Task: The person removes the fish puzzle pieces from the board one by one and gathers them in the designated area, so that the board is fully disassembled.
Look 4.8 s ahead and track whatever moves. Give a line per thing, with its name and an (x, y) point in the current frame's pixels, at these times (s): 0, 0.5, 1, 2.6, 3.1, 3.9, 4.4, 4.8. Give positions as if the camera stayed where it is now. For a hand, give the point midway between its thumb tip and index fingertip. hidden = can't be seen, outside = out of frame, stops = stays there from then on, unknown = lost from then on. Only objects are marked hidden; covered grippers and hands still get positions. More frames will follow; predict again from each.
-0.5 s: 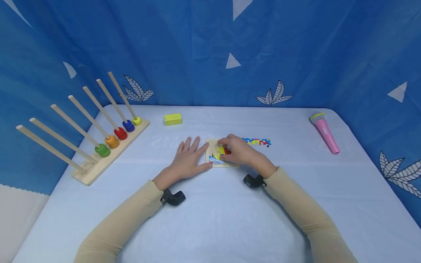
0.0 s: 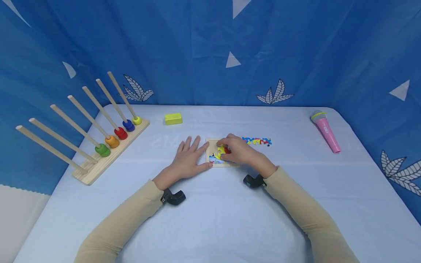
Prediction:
yellow fish-body puzzle piece: (222, 151) (222, 150) (222, 149) (260, 144) (258, 147) stops
right hand: (218, 153) (218, 154) (218, 154) (260, 145) (261, 148) stops

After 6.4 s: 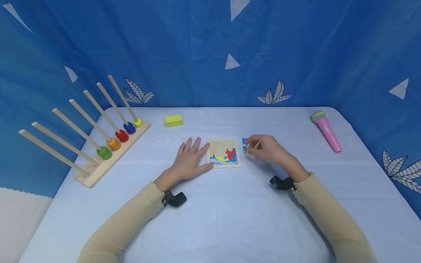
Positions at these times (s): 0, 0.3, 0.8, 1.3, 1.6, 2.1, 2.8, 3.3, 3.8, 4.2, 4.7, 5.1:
red fish-tail puzzle piece: (231, 153) (231, 153) (230, 153) (231, 153) (230, 152) (231, 151) (231, 150) (253, 138) (272, 144) (270, 149) stops
right hand: (246, 148) (229, 150) (227, 154) (227, 155) (227, 155) (229, 154) (229, 152) (253, 137) (274, 143) (270, 148) stops

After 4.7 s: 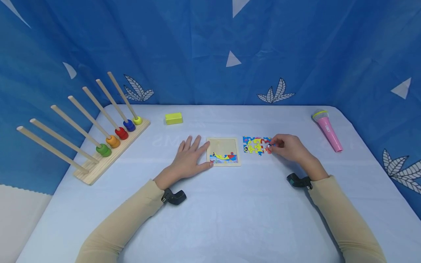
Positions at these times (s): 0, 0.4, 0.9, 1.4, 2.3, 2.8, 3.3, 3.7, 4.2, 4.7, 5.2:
blue corner puzzle piece with fish mouth: (214, 158) (214, 158) (214, 158) (214, 158) (214, 158) (214, 158) (213, 157) (214, 157) (214, 157) (214, 157) (225, 146)
right hand: (272, 148) (272, 148) (272, 149) (272, 149) (270, 147) (230, 148) (212, 160) (213, 161) (210, 159) (210, 159) (219, 149)

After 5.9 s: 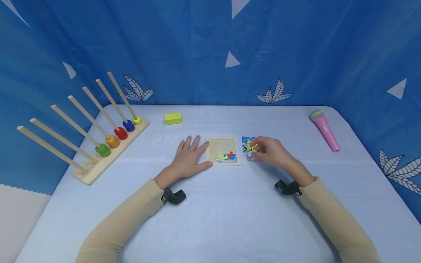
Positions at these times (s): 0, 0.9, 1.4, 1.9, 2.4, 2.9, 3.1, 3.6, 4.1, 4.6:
right hand: (252, 153) (251, 158) (250, 160) (251, 159) (251, 158) (250, 156) (243, 151) (221, 151) (219, 159) (219, 160)

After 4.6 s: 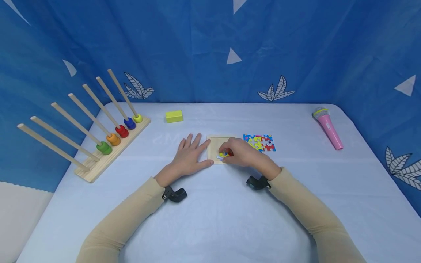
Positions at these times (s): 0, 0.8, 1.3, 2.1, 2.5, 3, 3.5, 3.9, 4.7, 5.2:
yellow and blue fish-belly puzzle piece: (222, 156) (222, 155) (222, 156) (246, 146) (260, 150) (261, 156) stops
right hand: (220, 158) (220, 159) (222, 157) (245, 146) (263, 151) (262, 156) stops

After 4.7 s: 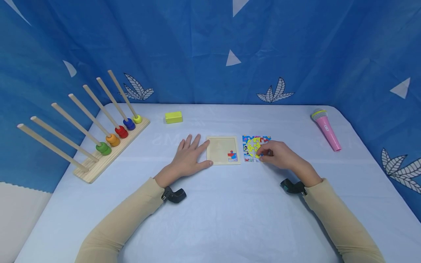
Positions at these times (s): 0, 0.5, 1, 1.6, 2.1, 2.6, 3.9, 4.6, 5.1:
blue corner puzzle piece with red tab: (232, 156) (232, 156) (232, 156) (233, 156) (233, 155) (233, 154) (232, 154) (233, 152) (266, 145)
right hand: (259, 159) (260, 156) (239, 153) (231, 158) (231, 158) (232, 159) (228, 160) (230, 156) (262, 149)

